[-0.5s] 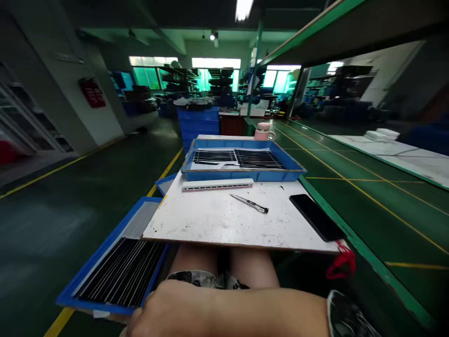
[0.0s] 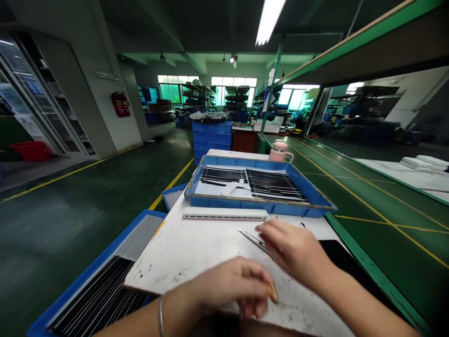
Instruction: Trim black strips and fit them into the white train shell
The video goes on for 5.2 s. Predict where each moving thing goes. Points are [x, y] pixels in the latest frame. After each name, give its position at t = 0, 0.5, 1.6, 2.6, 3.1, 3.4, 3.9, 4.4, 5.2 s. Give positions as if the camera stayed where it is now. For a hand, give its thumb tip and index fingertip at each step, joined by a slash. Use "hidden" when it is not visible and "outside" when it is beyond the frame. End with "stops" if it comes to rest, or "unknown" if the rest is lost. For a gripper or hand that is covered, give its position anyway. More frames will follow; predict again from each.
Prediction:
thin black strip: hidden [247, 188] [216, 201] [219, 210] [215, 212] [216, 211] [203, 224] [141, 334] outside
silver and black utility knife: [255, 242] [255, 242] [255, 242] [255, 242] [255, 242] [255, 242] [255, 242] [255, 242] [229, 295]
left hand: [272, 277]/[269, 281] [240, 225]/[238, 229] [215, 201]/[213, 189] [177, 188]/[195, 190] [182, 190]/[194, 191] [185, 191]/[195, 191] [178, 188]/[188, 192] [184, 252]/[183, 269] [204, 310]/[205, 335]
right hand: [261, 237]/[258, 234] [246, 187]/[247, 184] [255, 223]/[259, 225] unknown

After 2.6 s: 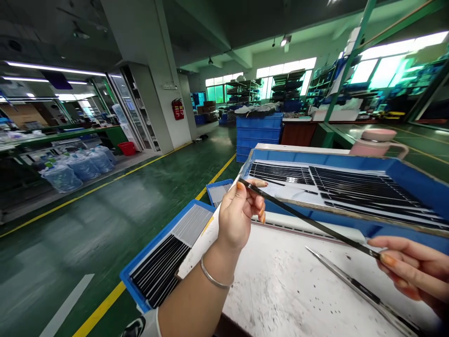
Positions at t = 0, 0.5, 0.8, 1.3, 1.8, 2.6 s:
thin black strip: [309, 220] [303, 222] [303, 220] [276, 235] outside outside
silver and black utility knife: [359, 288] [359, 288] [359, 288] [359, 288] [359, 288] outside
left hand: [241, 179]/[264, 186] [248, 183]/[264, 186] [252, 185]/[265, 187] [241, 180]/[254, 187] [255, 270]/[254, 297] outside

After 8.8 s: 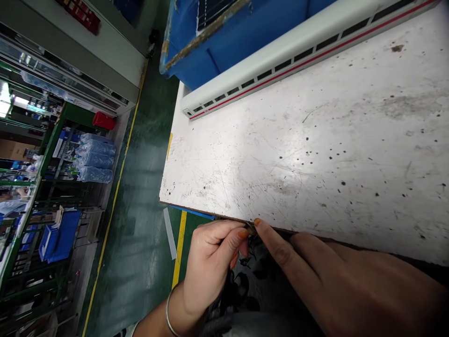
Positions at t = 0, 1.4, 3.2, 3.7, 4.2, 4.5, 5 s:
left hand: [245, 224]/[243, 259] [245, 225]/[243, 259] [228, 234]/[247, 251] [237, 234]/[256, 252] [246, 229]/[235, 258] [247, 228]/[235, 258] [247, 226]/[240, 255]

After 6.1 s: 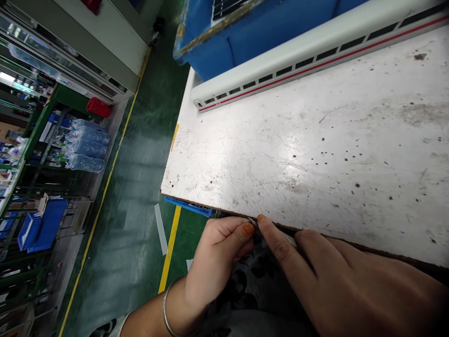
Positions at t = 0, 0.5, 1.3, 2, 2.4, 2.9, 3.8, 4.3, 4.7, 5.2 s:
thin black strip: hidden hidden hidden hidden hidden [238, 228] [195, 310] [205, 283] hidden hidden
left hand: [256, 221]/[240, 253] [257, 222]/[242, 252] [256, 221]/[240, 251] [256, 223]/[237, 252] [258, 224]/[239, 252] [246, 235]/[255, 261] [233, 222]/[256, 230] [240, 222]/[249, 233] [242, 220]/[239, 246] [243, 220]/[230, 247]
right hand: [277, 254]/[271, 218] [275, 258]/[270, 215] [281, 250]/[271, 218] [272, 261]/[269, 213] [284, 265]/[266, 218] [306, 259]/[269, 223] [321, 271]/[269, 225] [303, 274]/[259, 219] [292, 262]/[255, 215] [286, 249]/[256, 210]

